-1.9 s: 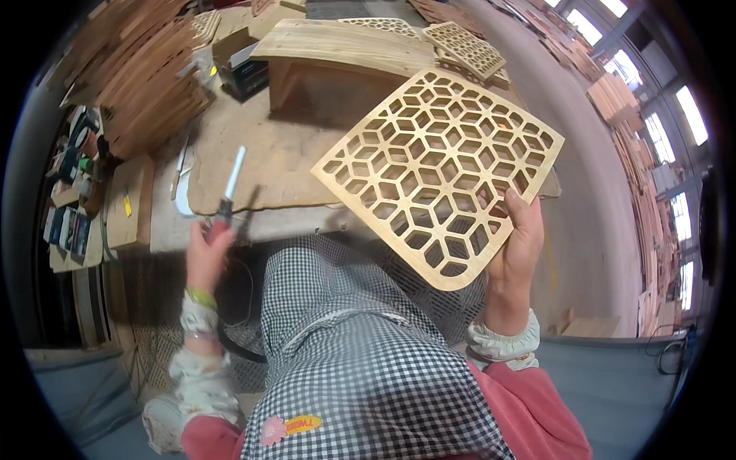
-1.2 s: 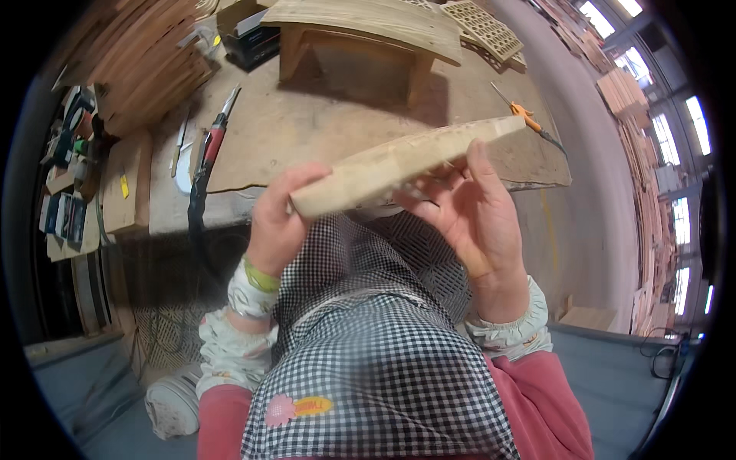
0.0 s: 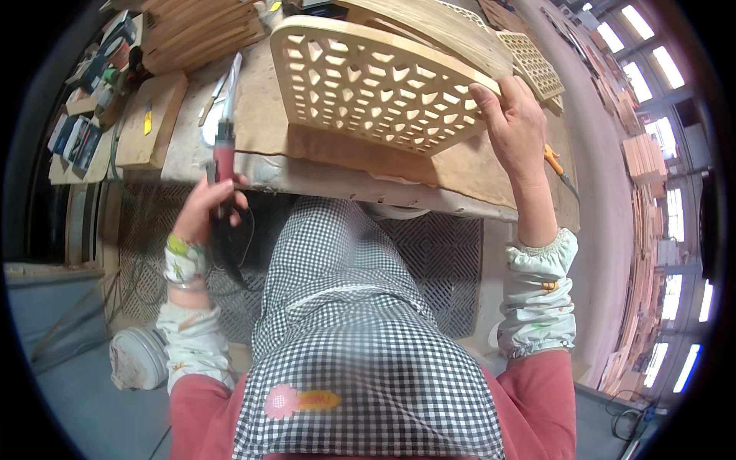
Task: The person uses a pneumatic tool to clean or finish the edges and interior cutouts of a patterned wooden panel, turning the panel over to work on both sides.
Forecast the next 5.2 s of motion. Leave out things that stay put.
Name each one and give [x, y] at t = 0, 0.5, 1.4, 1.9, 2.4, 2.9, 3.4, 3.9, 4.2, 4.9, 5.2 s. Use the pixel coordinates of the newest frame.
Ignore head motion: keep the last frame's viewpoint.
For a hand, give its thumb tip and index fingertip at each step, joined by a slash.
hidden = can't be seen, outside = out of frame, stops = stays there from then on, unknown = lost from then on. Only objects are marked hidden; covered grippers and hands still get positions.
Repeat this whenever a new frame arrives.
wooden lattice panel: [379, 90] [346, 87] [360, 98] [347, 107] [331, 112] [338, 106] [341, 108] [341, 108] [343, 108] [347, 113] [338, 116]
red pneumatic file tool with hose: [224, 152] [308, 211] [358, 178] [344, 237] [355, 204] [329, 218] [346, 183] [327, 206] [343, 195] [299, 252] [306, 221]
left hand: [228, 176]/[237, 173] [322, 232]/[305, 187] [352, 202]/[336, 177] [355, 249]/[334, 214] [375, 205]/[377, 210] [349, 235]/[325, 198] [360, 204]/[338, 170] [345, 228]/[319, 193] [359, 215]/[336, 178] [337, 276]/[305, 217] [339, 239]/[310, 188]
right hand: [470, 86]/[492, 97] [404, 58]/[434, 83] [395, 66]/[426, 83] [392, 85]/[429, 100] [394, 100]/[439, 115] [399, 84]/[440, 107] [394, 92]/[440, 112] [390, 95]/[438, 112] [395, 93]/[441, 111] [433, 118]/[470, 133] [415, 132]/[458, 146]

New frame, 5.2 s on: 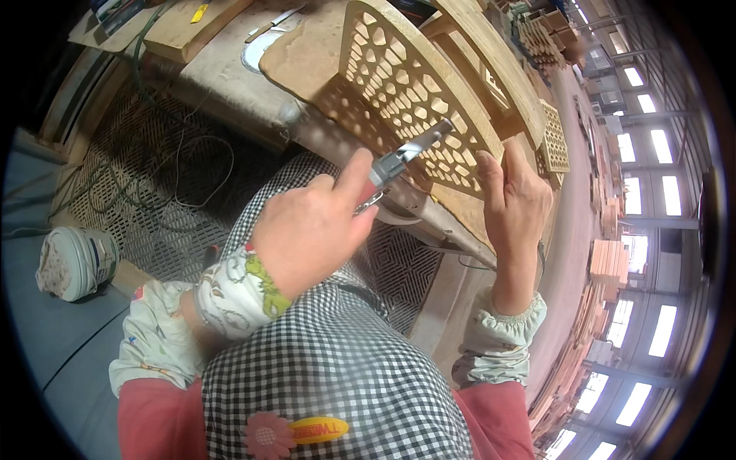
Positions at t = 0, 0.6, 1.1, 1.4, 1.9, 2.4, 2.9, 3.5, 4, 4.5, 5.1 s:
wooden lattice panel: [416, 101] [422, 99] [418, 104] [429, 104] [428, 115] [433, 119] [453, 125] [441, 125] [442, 124] [434, 122] [441, 124]
red pneumatic file tool with hose: [375, 177] [357, 188] [382, 170] [372, 190] [381, 179] [376, 153] [349, 180] [373, 173] [377, 177] [372, 141] [370, 137]
left hand: [362, 214]/[360, 152] [340, 226]/[341, 163] [364, 209]/[367, 144] [350, 228]/[353, 169] [382, 208]/[376, 161] [360, 193]/[359, 132] [348, 213]/[341, 155] [374, 199]/[366, 161] [374, 200]/[365, 168] [352, 179]/[353, 121] [346, 178]/[349, 123]
right hand: [479, 150]/[504, 179] [485, 143]/[505, 172] [473, 151]/[497, 178] [488, 149]/[505, 175] [492, 172]/[511, 194] [492, 169]/[512, 193] [519, 175]/[524, 188] [490, 150]/[506, 165] [495, 148]/[508, 163] [485, 143]/[506, 169] [490, 140]/[507, 161]

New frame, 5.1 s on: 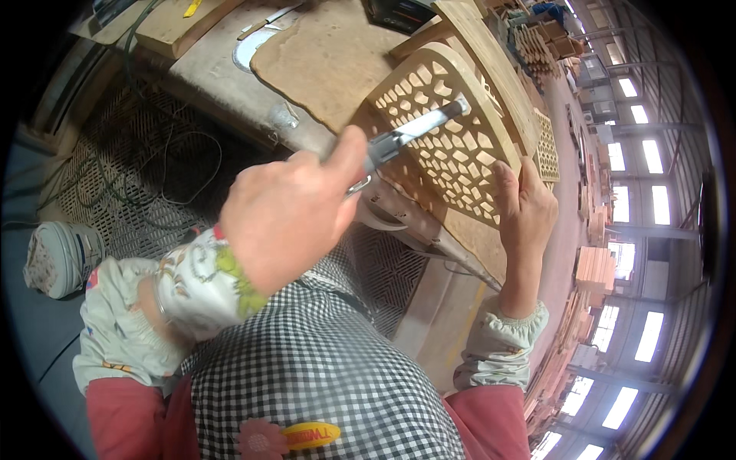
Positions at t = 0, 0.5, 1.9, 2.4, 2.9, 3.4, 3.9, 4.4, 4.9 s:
red pneumatic file tool with hose: [373, 153] [388, 134] [377, 133] [338, 159] [316, 173] [341, 129] [331, 134] [329, 138] [346, 113]
left hand: [344, 197]/[350, 137] [365, 170]/[363, 127] [358, 166]/[350, 131] [337, 180]/[321, 154] [320, 190]/[306, 164] [332, 158]/[320, 134] [327, 161]/[312, 136] [320, 163]/[308, 142] [328, 144]/[318, 120]
right hand: [498, 159]/[512, 181] [497, 160]/[513, 177] [512, 144]/[516, 164] [509, 153]/[514, 157] [515, 148]/[517, 158] [511, 148]/[518, 164] [503, 142]/[515, 167] [499, 140]/[512, 162] [495, 140]/[509, 162]

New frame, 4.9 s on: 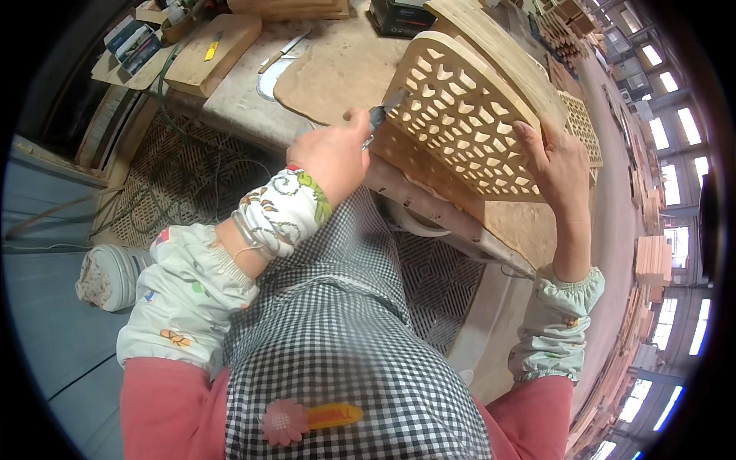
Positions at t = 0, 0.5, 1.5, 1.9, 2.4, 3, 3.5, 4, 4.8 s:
wooden lattice panel: [467, 122] [470, 122] [484, 116] [481, 116] [480, 111] [476, 113] [477, 115] [479, 116] [486, 121]
red pneumatic file tool with hose: [373, 120] [348, 186] [376, 143] [362, 186] [379, 179] [393, 177] [381, 193] [389, 165] [396, 180]
left hand: [361, 150]/[348, 130] [357, 208]/[340, 179] [380, 160]/[368, 143] [373, 206]/[355, 180] [392, 197]/[375, 179] [396, 186]/[389, 185] [387, 207]/[369, 190] [384, 191]/[370, 172] [399, 206]/[380, 187]
right hand: [515, 122]/[537, 143] [516, 114]/[532, 135] [517, 100]/[528, 115] [530, 99]/[538, 117] [534, 126]/[538, 118] [542, 132]/[535, 119] [542, 127]/[540, 121] [540, 123]/[538, 117] [533, 114]/[534, 111]

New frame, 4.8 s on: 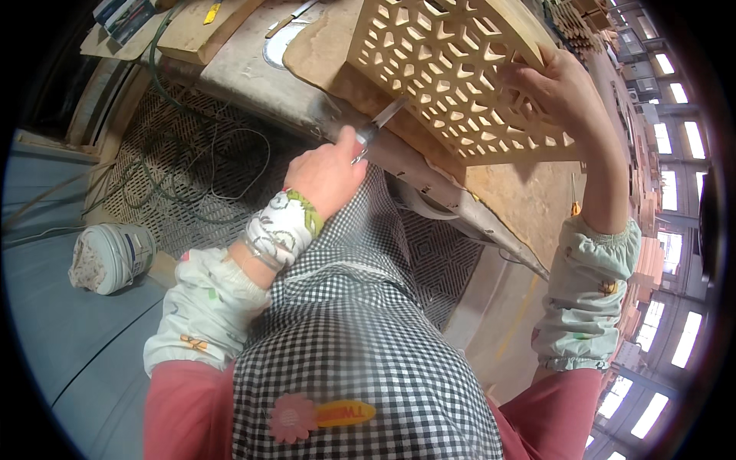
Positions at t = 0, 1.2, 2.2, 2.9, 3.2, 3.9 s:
wooden lattice panel: [454, 76] [463, 89] [472, 89] [466, 88] [470, 93] [469, 94]
red pneumatic file tool with hose: [361, 138] [372, 158] [392, 147] [402, 126] [384, 164] [395, 161]
left hand: [362, 165]/[344, 145] [376, 186]/[355, 163] [386, 170]/[373, 151] [391, 151]/[380, 132] [385, 181]/[367, 168] [396, 178]/[377, 162]
right hand: [507, 69]/[511, 69] [504, 69]/[498, 44] [510, 74]/[502, 55] [508, 73]/[503, 62] [509, 69]/[502, 52] [510, 73]/[509, 59]

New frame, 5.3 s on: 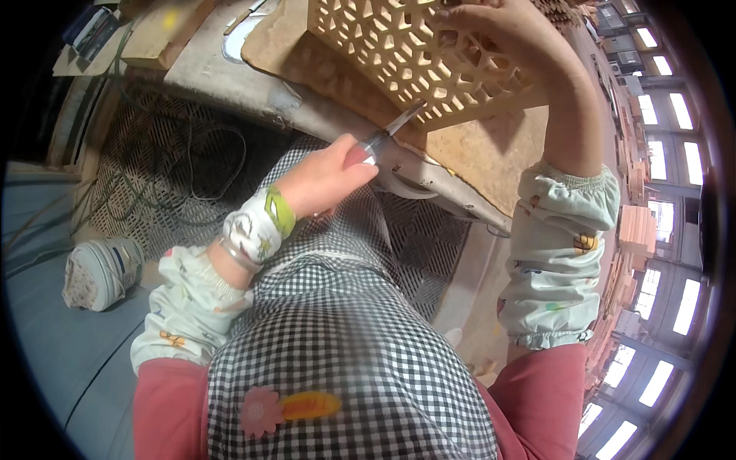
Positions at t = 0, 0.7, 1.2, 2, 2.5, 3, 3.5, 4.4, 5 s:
wooden lattice panel: [414, 52] [415, 13] [402, 11] [392, 21] [391, 19] [408, 27] [426, 41] [401, 27] [459, 52]
red pneumatic file tool with hose: [362, 151] [327, 176] [330, 156] [349, 128] [368, 85] [315, 142] [290, 186] stops
left hand: [374, 172]/[356, 167] [339, 196]/[326, 167] [334, 188]/[334, 137] [348, 169]/[327, 116] [360, 126]/[337, 90] [328, 173]/[305, 134] [305, 210]/[285, 185] [298, 209]/[283, 190] [296, 206]/[280, 189]
right hand: [451, 24]/[454, 18] [459, 10]/[461, 13] [483, 46]/[518, 80] [483, 46]/[521, 81] [475, 49]/[518, 87] [499, 53]/[533, 86] [525, 77]/[545, 100] [476, 58]/[489, 37] [537, 132]/[544, 116]

